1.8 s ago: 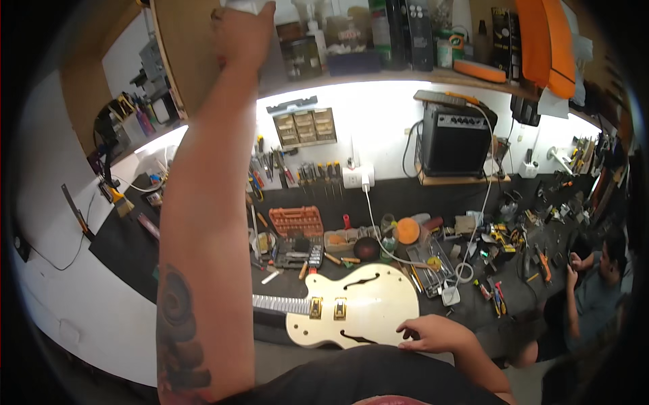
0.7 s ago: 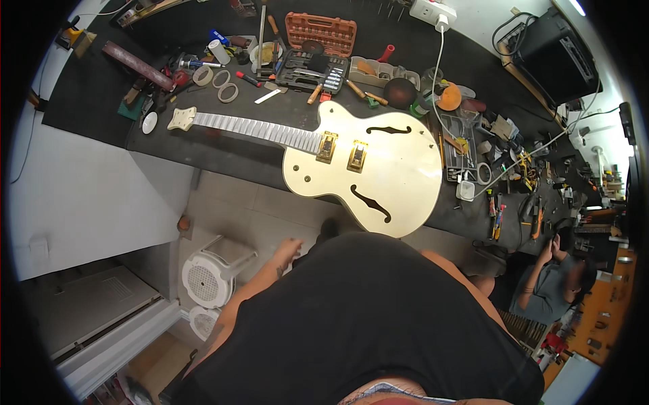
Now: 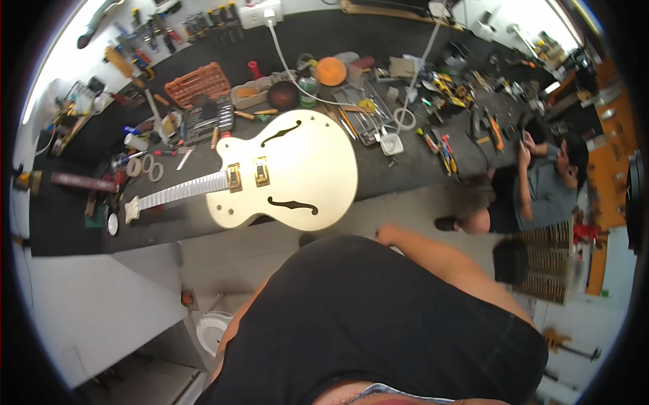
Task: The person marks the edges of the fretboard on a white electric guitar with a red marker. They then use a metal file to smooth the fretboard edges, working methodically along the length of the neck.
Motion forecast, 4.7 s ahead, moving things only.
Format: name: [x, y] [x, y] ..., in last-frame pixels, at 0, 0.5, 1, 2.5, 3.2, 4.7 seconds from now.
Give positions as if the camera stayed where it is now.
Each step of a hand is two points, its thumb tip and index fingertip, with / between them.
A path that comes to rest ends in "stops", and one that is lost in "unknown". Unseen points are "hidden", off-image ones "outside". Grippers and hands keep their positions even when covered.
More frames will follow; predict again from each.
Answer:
left hand: [296, 256]/[291, 256] [302, 311]/[298, 311] [270, 308]/[266, 306] [183, 244]/[184, 231] [180, 245]/[181, 230] [163, 186]/[162, 179]
right hand: [372, 243]/[376, 239] [391, 240]/[396, 236] [356, 236]/[365, 234] [233, 312]/[235, 310] [231, 310]/[235, 310] [201, 249]/[203, 244]

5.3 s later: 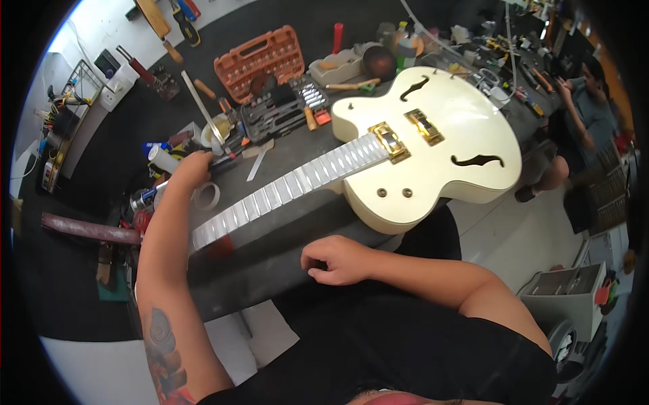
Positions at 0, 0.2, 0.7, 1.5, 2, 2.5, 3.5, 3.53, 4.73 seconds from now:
black marker with red end: [219, 160] [182, 137] [275, 242] [352, 109] [360, 120] [364, 126] [347, 103] [347, 103] [357, 127]
red marker cap: [233, 156] [203, 161] [309, 249] hidden hidden hidden hidden hidden hidden
left hand: [204, 173]/[210, 161] [200, 157]/[196, 147] [299, 248]/[294, 244] [377, 130]/[372, 115] [381, 141]/[380, 130] [384, 144]/[383, 133] [370, 117]/[363, 110] [369, 116]/[361, 109] [380, 144]/[375, 136]
right hand: [313, 273]/[311, 266] [316, 263]/[315, 257] [307, 261]/[310, 257] [285, 254]/[285, 261] stops

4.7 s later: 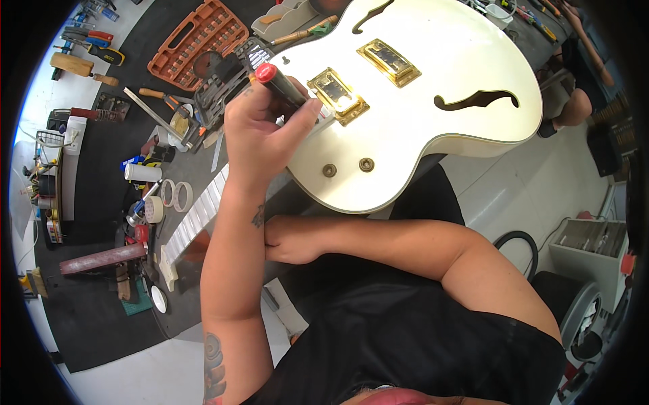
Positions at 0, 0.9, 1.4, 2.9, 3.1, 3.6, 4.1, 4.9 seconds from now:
black marker with red end: [284, 89] [255, 65] [271, 73] [275, 89] [281, 99] [280, 99] [256, 74] [270, 92]
left hand: [314, 104]/[305, 96] [287, 72]/[278, 67] [300, 81]/[291, 77] [299, 102]/[291, 94] [305, 109]/[297, 100] [304, 110]/[296, 98] [284, 79]/[270, 78] [298, 98]/[287, 93]

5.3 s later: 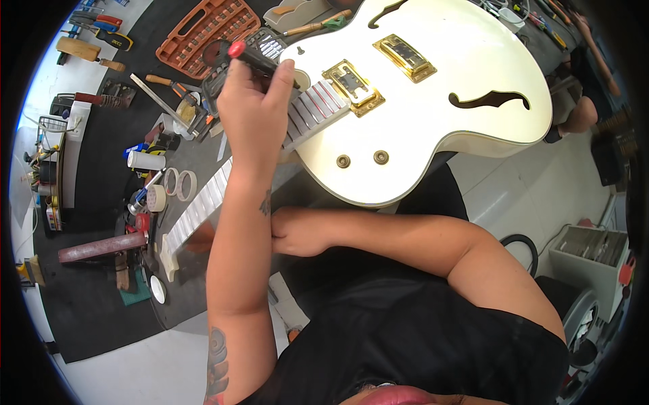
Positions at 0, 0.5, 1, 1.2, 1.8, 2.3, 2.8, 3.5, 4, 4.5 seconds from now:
black marker with red end: [258, 65] [285, 96] [287, 96] [275, 82] [250, 82] [277, 102] [270, 92] [251, 105] [268, 109] [266, 111]
left hand: [290, 65]/[277, 67] [315, 105]/[306, 96] [316, 103]/[304, 94] [305, 90]/[293, 84] [281, 79]/[269, 76] [304, 106]/[295, 101] [300, 99]/[290, 92] [287, 104]/[275, 101] [297, 112]/[285, 107] [295, 117]/[287, 111]

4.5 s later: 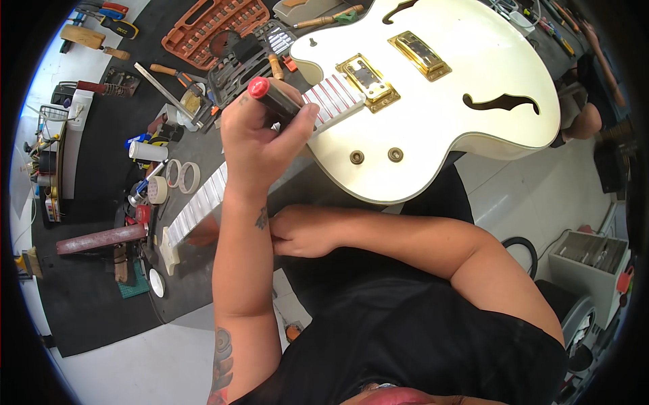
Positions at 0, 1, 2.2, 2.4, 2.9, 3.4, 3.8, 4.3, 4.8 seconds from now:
black marker with red end: [278, 101] [260, 102] [249, 77] [232, 90] [255, 115] [256, 118] [243, 90] [236, 118] [245, 116]
left hand: [307, 109]/[300, 103] [293, 103]/[282, 101] [275, 76]/[264, 76] [264, 86]/[256, 91] [288, 116]/[275, 115] [289, 115]/[275, 115] [273, 89]/[261, 93] [269, 114]/[256, 115] [278, 119]/[264, 119]

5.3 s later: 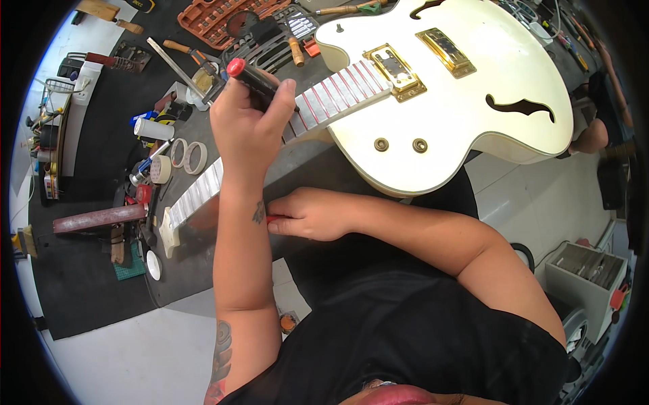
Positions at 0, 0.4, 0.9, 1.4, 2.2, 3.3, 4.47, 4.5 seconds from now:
black marker with red end: [257, 83] [231, 94] [254, 111] [248, 92] [248, 124] [229, 129] [228, 114] [229, 118]
left hand: [289, 85]/[276, 87] [267, 86]/[257, 88] [289, 112]/[275, 111] [280, 91]/[267, 95] [279, 126]/[266, 123] [260, 127]/[248, 125] [257, 106]/[247, 110] [259, 110]/[249, 113]

